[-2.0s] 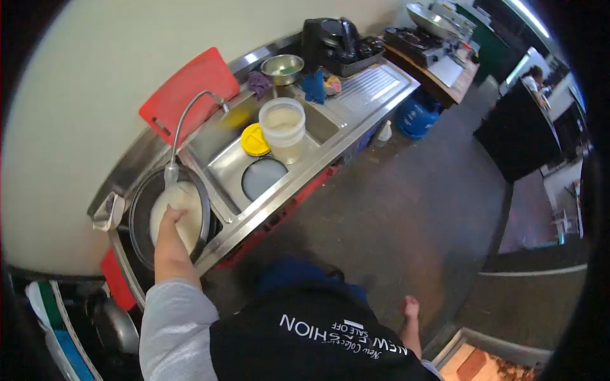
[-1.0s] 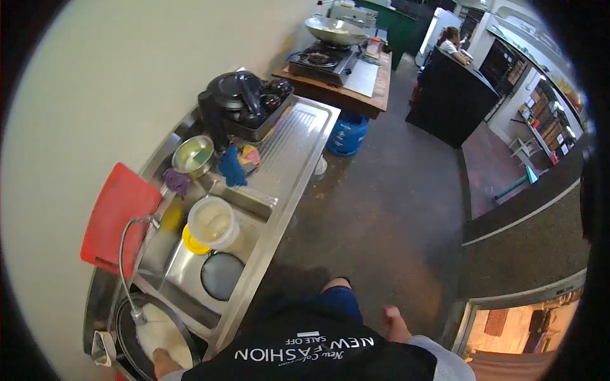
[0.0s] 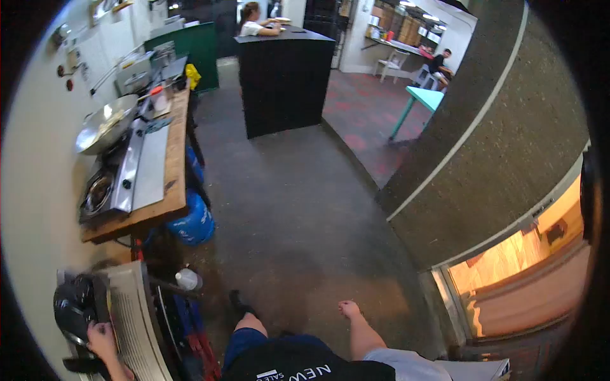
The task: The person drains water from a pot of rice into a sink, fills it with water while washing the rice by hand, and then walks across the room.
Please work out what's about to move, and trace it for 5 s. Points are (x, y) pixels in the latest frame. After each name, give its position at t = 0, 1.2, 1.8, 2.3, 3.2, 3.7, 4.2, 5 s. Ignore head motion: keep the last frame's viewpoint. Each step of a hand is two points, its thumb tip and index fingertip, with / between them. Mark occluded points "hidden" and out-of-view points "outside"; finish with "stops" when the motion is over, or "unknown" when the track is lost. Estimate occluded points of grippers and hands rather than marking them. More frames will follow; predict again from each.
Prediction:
left hand: (107, 331)/(103, 330) (225, 185)/(223, 182) (237, 172)/(235, 173) (232, 158)/(233, 155) (218, 99)/(218, 96) (217, 151)/(214, 153) (262, 101)/(262, 104) (294, 97)/(299, 99)
right hand: (339, 306)/(338, 307) (350, 207)/(350, 210) (335, 166)/(336, 168) (352, 187)/(353, 189) (344, 107)/(347, 106) (345, 174)/(347, 179) (325, 120)/(326, 122) (299, 98)/(296, 99)

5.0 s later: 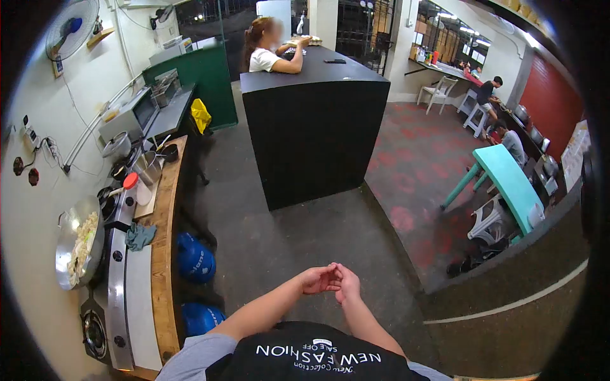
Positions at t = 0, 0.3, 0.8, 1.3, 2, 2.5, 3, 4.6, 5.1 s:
left hand: (332, 265)/(340, 274) (253, 306)/(250, 304) (209, 351)/(210, 351) (182, 339)/(184, 341) (166, 335)/(165, 336) (174, 332)/(172, 332) (175, 332)/(170, 332) (234, 314)/(231, 312) (241, 297)/(242, 296)
right hand: (341, 265)/(334, 265) (418, 257)/(413, 249) (378, 343)/(383, 340) (374, 300)/(377, 302) (400, 335)/(401, 338) (356, 334)/(356, 335) (366, 340)/(370, 335) (358, 345)/(363, 345) (352, 361)/(356, 360)

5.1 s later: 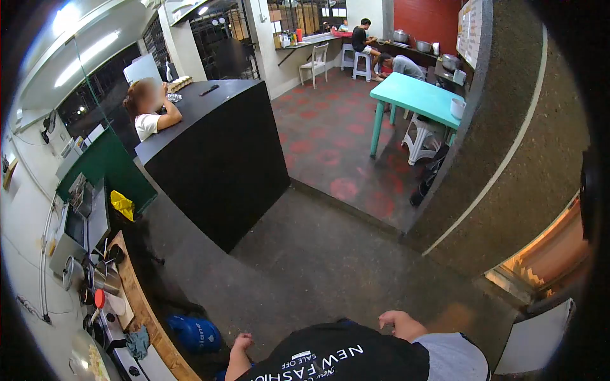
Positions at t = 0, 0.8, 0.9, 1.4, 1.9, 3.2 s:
left hand: (252, 340)/(251, 339) (258, 377)/(263, 380) outside outside (459, 371)/(458, 368) (499, 378)/(496, 378)
right hand: (382, 327)/(385, 325) (359, 288)/(361, 287) (357, 276)/(358, 275) (314, 287)/(311, 289) (347, 349)/(346, 347) unknown

